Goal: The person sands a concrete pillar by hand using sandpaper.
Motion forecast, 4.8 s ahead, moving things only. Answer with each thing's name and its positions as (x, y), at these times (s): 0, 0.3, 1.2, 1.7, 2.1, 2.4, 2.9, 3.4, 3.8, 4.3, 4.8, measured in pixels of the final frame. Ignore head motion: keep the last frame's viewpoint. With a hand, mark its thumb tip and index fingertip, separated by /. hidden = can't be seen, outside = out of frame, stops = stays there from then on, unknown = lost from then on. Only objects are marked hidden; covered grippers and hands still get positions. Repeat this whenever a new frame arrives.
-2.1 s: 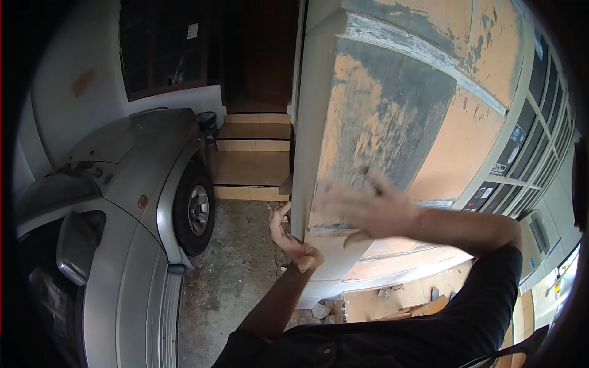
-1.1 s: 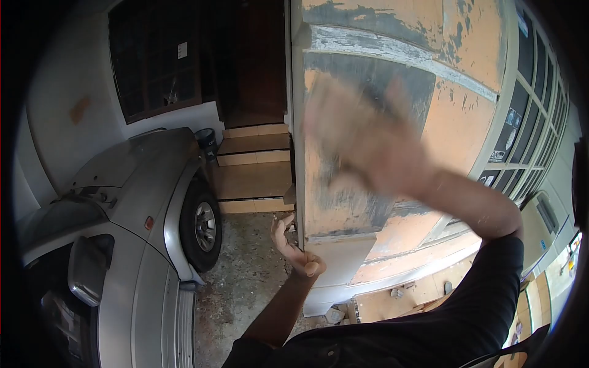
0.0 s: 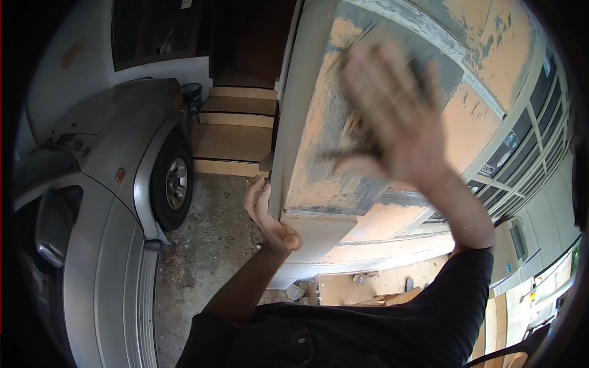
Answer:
folded piece of brown sandpaper: (375, 53) (360, 73) (389, 78) (400, 62) (322, 188) (342, 150) (326, 194) (323, 195) (322, 198) (331, 199) (395, 102)
left hand: (291, 251)/(264, 183) (297, 250)/(273, 181) (293, 249)/(275, 183) (297, 243)/(275, 180) (291, 248)/(266, 184) (288, 247)/(262, 183) (288, 247)/(270, 178) (288, 247)/(271, 179) (284, 245)/(265, 181) (291, 241)/(270, 179) (305, 228)/(284, 180)
right hand: (336, 158)/(341, 70) (328, 193)/(329, 116) (342, 194)/(354, 116) (340, 182)/(362, 91) (309, 239)/(310, 192) (323, 214)/(335, 159) (326, 230)/(320, 189) (330, 230)/(325, 188) (333, 240)/(323, 199) (340, 225)/(333, 197) (375, 143)/(384, 122)

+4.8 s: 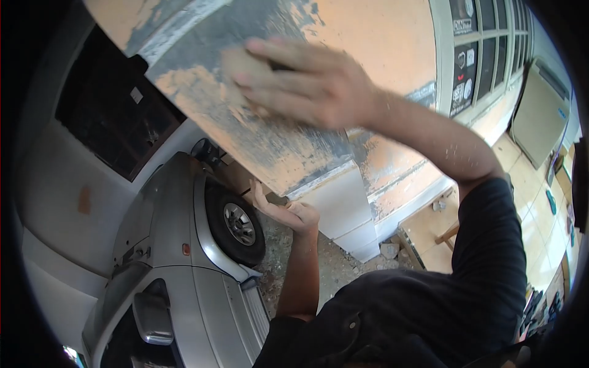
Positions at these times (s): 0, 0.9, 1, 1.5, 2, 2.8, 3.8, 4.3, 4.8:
folded piece of brown sandpaper: (244, 72) (431, 229) (431, 237) (483, 282) (483, 277) (480, 283) (464, 276) (468, 274) (460, 218)
left hand: (290, 207)/(257, 180) (297, 53)/outside (285, 37)/(185, 3) (332, 131)/(278, 98) (356, 79)/(315, 27) (340, 178)/(311, 155) (349, 136)/(326, 94) (411, 168)/(371, 122) unknown
right hand: (265, 110)/(247, 95) (441, 218)/(435, 222) (442, 225)/(437, 229) (487, 268)/(480, 274) (489, 263)/(481, 269) (485, 268)/(479, 277) (469, 261)/(464, 270) (469, 260)/(466, 273) (464, 214)/(458, 204)

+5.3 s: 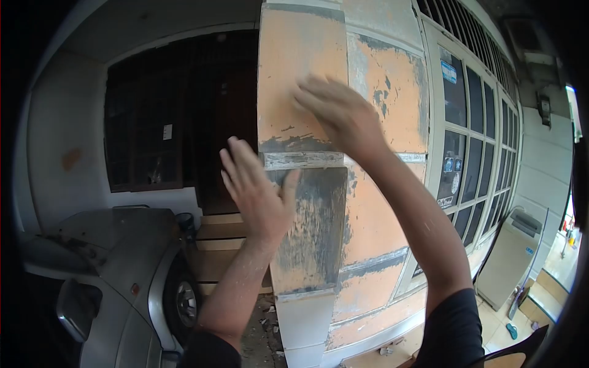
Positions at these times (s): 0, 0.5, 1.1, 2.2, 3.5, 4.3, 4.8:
folded piece of brown sandpaper: hidden hidden hidden (319, 231) (284, 279) (278, 285) (270, 276)
left hand: (299, 173)/(257, 139) (267, 180)/(261, 159) (263, 183)/(261, 163) (286, 239)/(279, 204) (273, 286)/(268, 274) (281, 293)/(276, 285) (268, 289)/(268, 284)
right hand: (313, 114)/(300, 95) (246, 103)/(268, 52) (253, 58)/(261, 25) (340, 213)/(336, 202) (278, 275)/(277, 274) (281, 277)/(279, 276) (285, 275)/(282, 276)

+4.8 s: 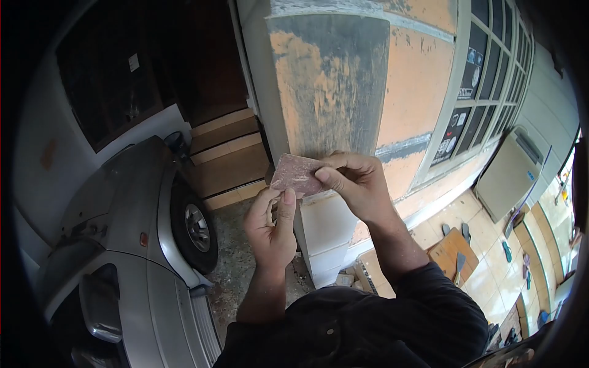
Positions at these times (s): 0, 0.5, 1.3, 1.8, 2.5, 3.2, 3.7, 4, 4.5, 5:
folded piece of brown sandpaper: (297, 176) (293, 188) outside hidden hidden hidden hidden outside outside hidden
left hand: (298, 196)/(295, 189) (276, 195)/(291, 190) (334, 126)/(292, 92) (330, 126)/(276, 93) (328, 125)/(270, 93) (335, 127)/(271, 96) (343, 129)/(270, 96) (334, 115)/(235, 70) (312, 49)/(240, 5) outside
right hand: (320, 171)/(315, 174) (327, 195)/(318, 182) outside unknown

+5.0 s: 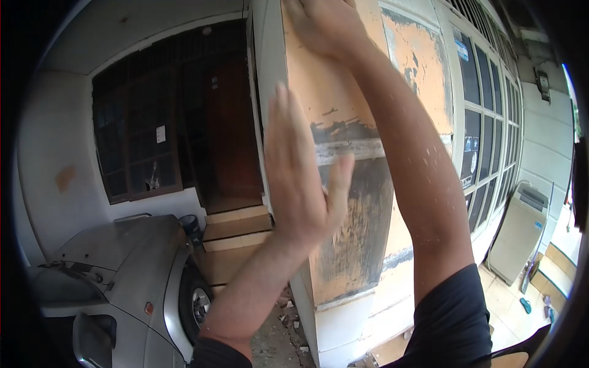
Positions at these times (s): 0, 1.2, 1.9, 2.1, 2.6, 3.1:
folded piece of brown sandpaper: hidden (321, 132) (302, 37) (321, 123) (378, 94) hidden
left hand: (350, 159)/(292, 96) (301, 144)/(246, 90) (343, 160)/(267, 93) (325, 174)/(277, 106) (338, 103)/(358, 60) (361, 27)/(351, 1)
right hand: outside (328, 153)/(318, 114) (309, 54)/(298, 27) (332, 144)/(317, 114) (362, 111)/(364, 84) (424, 36)/(420, 22)

